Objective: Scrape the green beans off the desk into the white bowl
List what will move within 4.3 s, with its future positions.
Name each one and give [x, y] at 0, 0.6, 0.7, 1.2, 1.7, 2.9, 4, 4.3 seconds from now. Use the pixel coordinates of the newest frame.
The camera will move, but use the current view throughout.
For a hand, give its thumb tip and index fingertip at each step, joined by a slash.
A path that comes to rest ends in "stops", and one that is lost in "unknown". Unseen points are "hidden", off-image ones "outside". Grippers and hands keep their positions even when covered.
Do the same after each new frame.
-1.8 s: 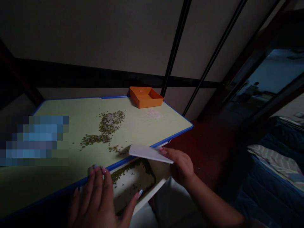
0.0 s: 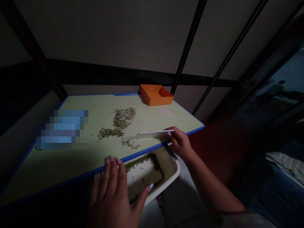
white plastic scraper: [155, 134] [161, 139] [163, 139] [167, 142] [169, 143] [167, 147] [157, 159] [157, 154]
right hand: [169, 134]/[164, 136] [174, 137]/[167, 140] [174, 138]/[168, 140] [178, 141]/[172, 144] [179, 142]/[173, 145] [181, 144]/[174, 148] [173, 164]/[164, 158] [172, 160]/[163, 154]

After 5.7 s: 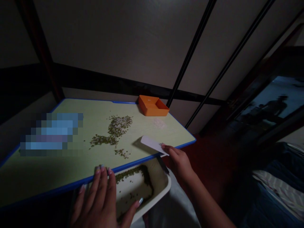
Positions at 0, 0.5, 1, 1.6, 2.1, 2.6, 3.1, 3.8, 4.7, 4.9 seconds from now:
white plastic scraper: [154, 145] [161, 132] [155, 152] [151, 168] [144, 162] [139, 156] [143, 153] [150, 135] [150, 134] [149, 140]
left hand: [133, 199]/[112, 170] [133, 200]/[112, 171] [138, 202]/[113, 171] [139, 203]/[113, 173] [139, 204]/[114, 174] [137, 202]/[113, 172] [138, 201]/[113, 171] [135, 199]/[113, 171] [136, 201]/[113, 171] [138, 203]/[113, 171]
right hand: [167, 155]/[159, 150] [172, 141]/[165, 136] [170, 160]/[163, 151] [169, 174]/[160, 166] [163, 171]/[151, 162] [158, 171]/[145, 157] [160, 167]/[148, 156] [163, 147]/[153, 138] [161, 143]/[153, 138] [161, 146]/[151, 142]

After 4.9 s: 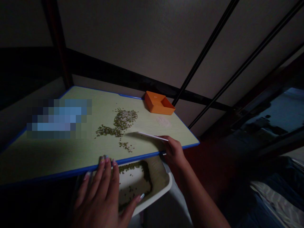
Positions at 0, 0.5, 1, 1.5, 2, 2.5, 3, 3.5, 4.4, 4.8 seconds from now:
white plastic scraper: [153, 136] [152, 145] [157, 142] [159, 139] [156, 141] [156, 143] [156, 143] [156, 144] [155, 143] [153, 143]
right hand: [165, 144]/[155, 139] [164, 147]/[155, 147] [167, 146]/[160, 146] [171, 139]/[170, 136] [170, 141]/[170, 130] [170, 141]/[169, 130] [171, 142]/[170, 131] [171, 142]/[170, 132] [169, 143]/[169, 132] [167, 142]/[166, 132]

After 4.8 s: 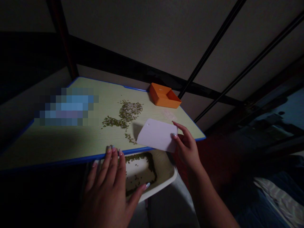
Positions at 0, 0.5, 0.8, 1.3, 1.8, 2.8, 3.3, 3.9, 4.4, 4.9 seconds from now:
white plastic scraper: [158, 135] [155, 134] [157, 134] [165, 138] [140, 168] [151, 163] [158, 168] [154, 164] [157, 167] [155, 155]
right hand: [173, 135]/[172, 125] [170, 134]/[170, 124] [173, 135]/[172, 125] [181, 147]/[185, 133] [164, 184]/[156, 170] [174, 180]/[162, 170] [177, 181]/[167, 175] [174, 179]/[166, 170] [177, 180]/[170, 172] [173, 169]/[164, 162]

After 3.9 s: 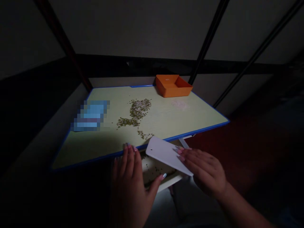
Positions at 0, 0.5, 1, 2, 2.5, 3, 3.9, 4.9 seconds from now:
white plastic scraper: [168, 155] [170, 158] [168, 147] [168, 137] [176, 114] [179, 113] [179, 130] [179, 136]
right hand: [190, 168]/[181, 160] [193, 170]/[184, 162] [188, 159]/[178, 152] [185, 147]/[176, 140] [191, 124]/[180, 117] [195, 124]/[185, 114] [193, 133]/[185, 134] [193, 136]/[184, 139]

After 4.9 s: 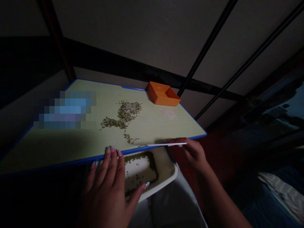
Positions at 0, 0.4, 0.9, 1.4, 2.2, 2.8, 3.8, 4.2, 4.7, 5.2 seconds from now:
white plastic scraper: [166, 144] [168, 146] [161, 129] [153, 130] [151, 131] [150, 131] [170, 119] [183, 119] [168, 144] [163, 140]
right hand: [179, 145]/[170, 148] [180, 146]/[171, 149] [175, 127]/[173, 119] [166, 124]/[162, 116] [163, 126]/[160, 117] [163, 126]/[160, 117] [181, 121]/[180, 120] [185, 127]/[187, 124] [181, 152]/[178, 152] [174, 143]/[173, 140]

